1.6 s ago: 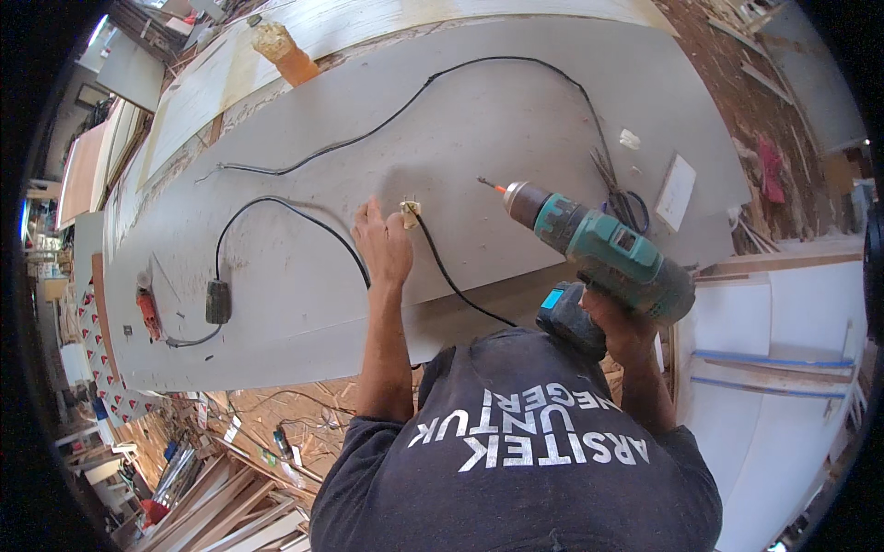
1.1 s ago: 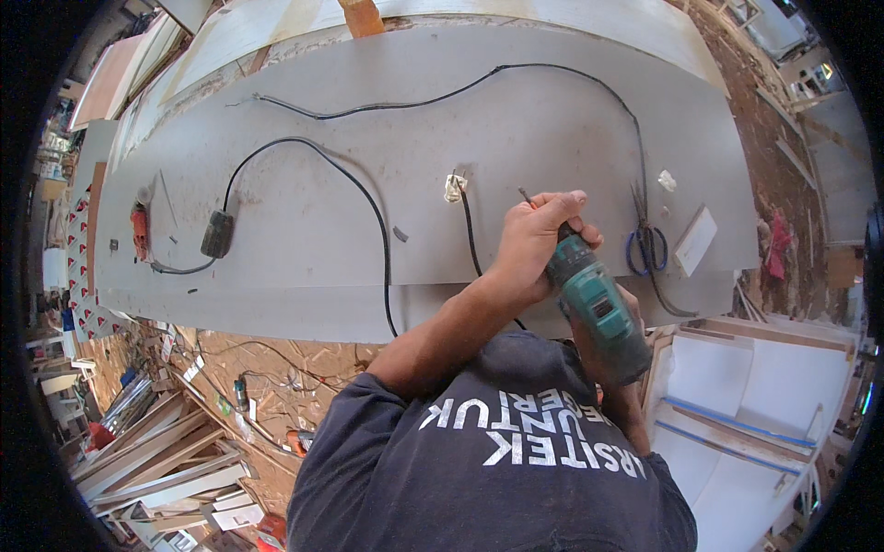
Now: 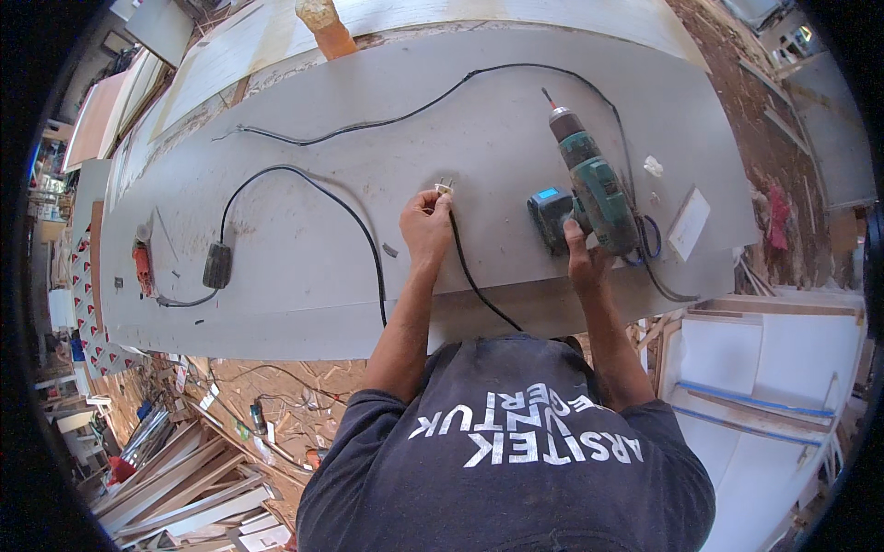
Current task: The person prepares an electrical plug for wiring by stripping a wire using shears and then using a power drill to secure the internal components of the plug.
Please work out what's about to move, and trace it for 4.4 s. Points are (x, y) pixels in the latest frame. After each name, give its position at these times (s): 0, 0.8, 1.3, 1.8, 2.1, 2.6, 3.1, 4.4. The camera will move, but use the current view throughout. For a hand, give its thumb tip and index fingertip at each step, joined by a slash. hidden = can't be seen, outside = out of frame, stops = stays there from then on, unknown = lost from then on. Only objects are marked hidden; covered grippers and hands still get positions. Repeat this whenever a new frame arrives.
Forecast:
blue-handled shears: (644, 235) (633, 214) (679, 212) (606, 283) (577, 268) (550, 278) (553, 286) (568, 305)
white plug on black cord: (443, 192) (512, 204) (532, 213) (557, 220) (545, 229) (537, 236) (541, 238) (551, 253)
left hand: (446, 195)/(443, 200) (487, 206)/(491, 194) (509, 211)/(511, 206) (536, 224)/(533, 220) (530, 233)/(530, 228) (514, 241)/(511, 240) (518, 249)/(513, 248) (521, 257)/(518, 258)
right hand: (576, 224)/(588, 213) (635, 231)/(643, 221) (665, 230)/(683, 205) (558, 285)/(595, 239) (543, 277)/(566, 230) (528, 306)/(556, 253) (525, 313)/(549, 269) (562, 322)/(529, 298)

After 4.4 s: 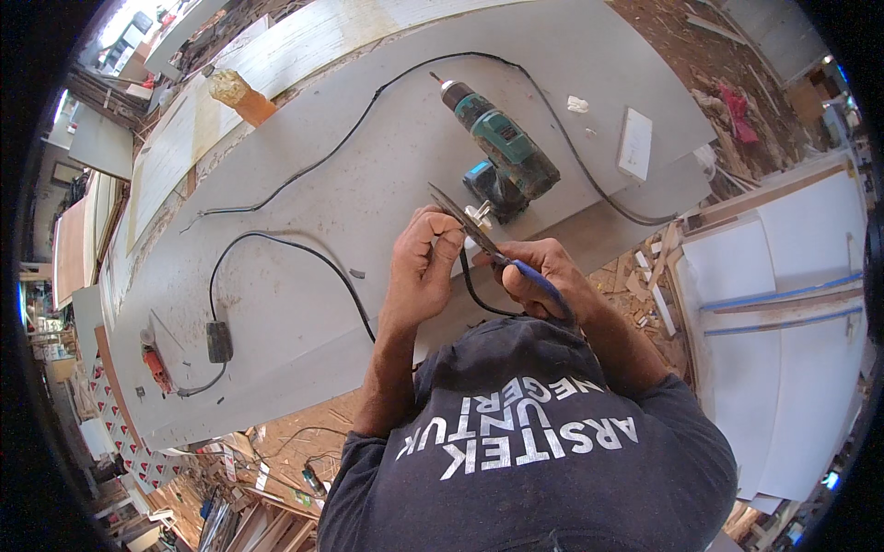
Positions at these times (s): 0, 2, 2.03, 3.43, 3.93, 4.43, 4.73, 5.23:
blue-handled shears: (495, 254) (500, 258) (500, 258) (493, 252) (491, 253) (516, 252) (571, 172) (575, 186)
left hand: (457, 232)/(456, 235) (457, 244)/(456, 247) (458, 244)/(459, 247) (452, 245)/(453, 242) (452, 243)/(451, 239) (454, 239)/(456, 241) (436, 231)/(448, 236) (451, 229)/(459, 232)
right hand: (505, 275)/(481, 269) (515, 286)/(483, 274) (515, 286)/(482, 271) (509, 286)/(498, 234) (503, 292)/(497, 240) (502, 288)/(511, 229) (564, 179)/(584, 160) (467, 229)/(452, 211)

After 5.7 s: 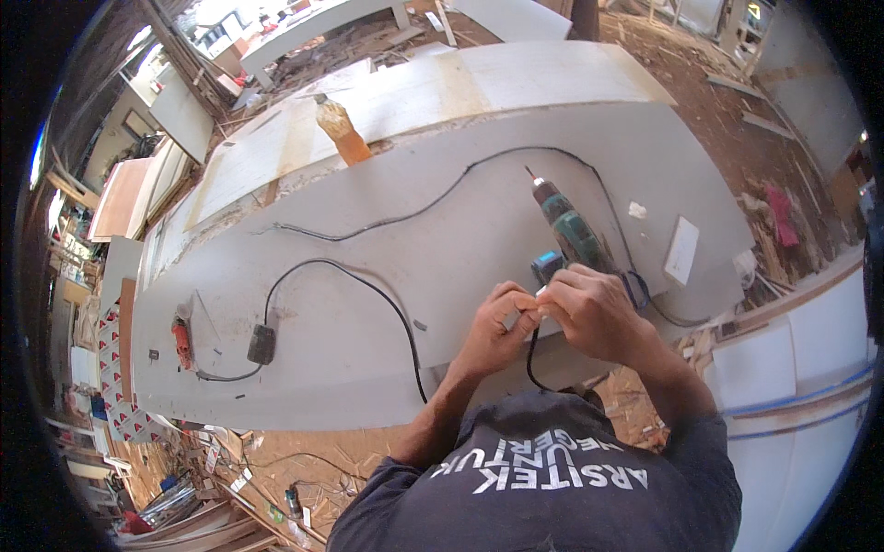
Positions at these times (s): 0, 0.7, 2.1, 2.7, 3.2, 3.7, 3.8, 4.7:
white plug on black cord: (540, 295) (534, 302) (526, 298) (525, 307) (522, 310) (524, 310) stops
left hand: (538, 315)/(535, 308) (534, 315)/(535, 310) (504, 289)/(521, 275) (506, 297)/(522, 285) (505, 302)/(518, 290) (509, 308)/(515, 293) (510, 308)/(513, 292) (514, 314)/(520, 296)
right hand: (551, 303)/(556, 302) (543, 305)/(547, 301) (547, 300)/(545, 291) (544, 310)/(547, 310) (539, 315)/(546, 316) (536, 316)/(544, 318) (539, 316)/(545, 317) (544, 325)/(552, 308)

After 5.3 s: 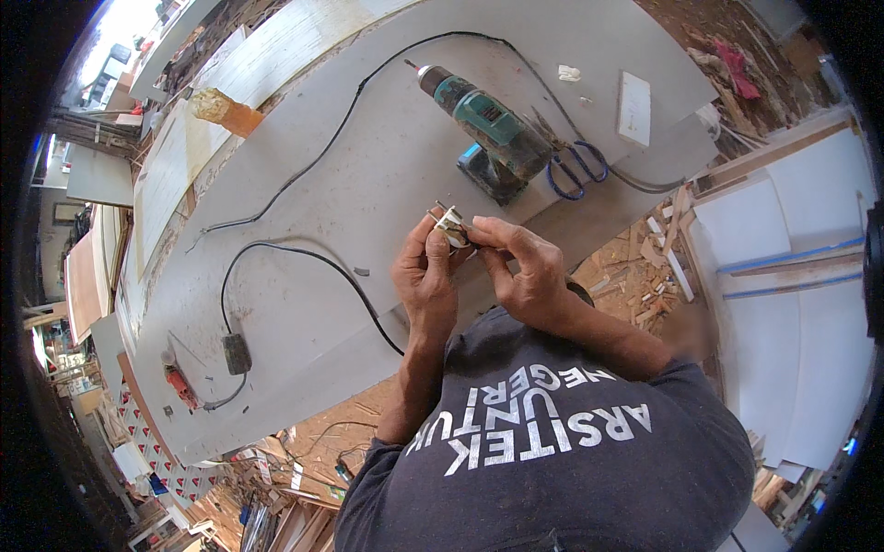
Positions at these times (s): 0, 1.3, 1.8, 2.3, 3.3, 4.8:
teal cordless drill: (492, 127) (490, 120) (519, 198) (505, 217) (512, 219) (509, 232)
white plug on black cord: (452, 226) (432, 210) (413, 212) (415, 208) (423, 209) (433, 216)
left hand: (434, 233)/(434, 209) (431, 212)/(427, 198) (417, 213)/(408, 201) (419, 212)/(410, 198) (427, 219)/(418, 203) (435, 224)/(428, 209)
right hand: (487, 249)/(481, 220) (477, 155)/(480, 138) (532, 236)/(532, 215) (522, 250)/(522, 233) (521, 259)/(517, 229) (518, 266)/(513, 233)

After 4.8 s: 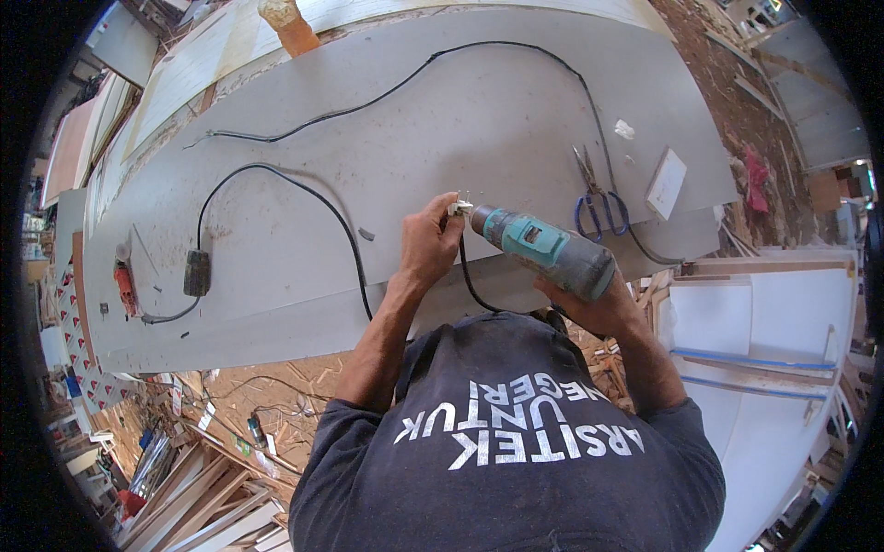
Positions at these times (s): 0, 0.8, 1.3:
teal cordless drill: (544, 250) (563, 143) (556, 142)
right hand: (538, 283)/(543, 251) (537, 156)/(544, 147) (484, 239)/(488, 228)

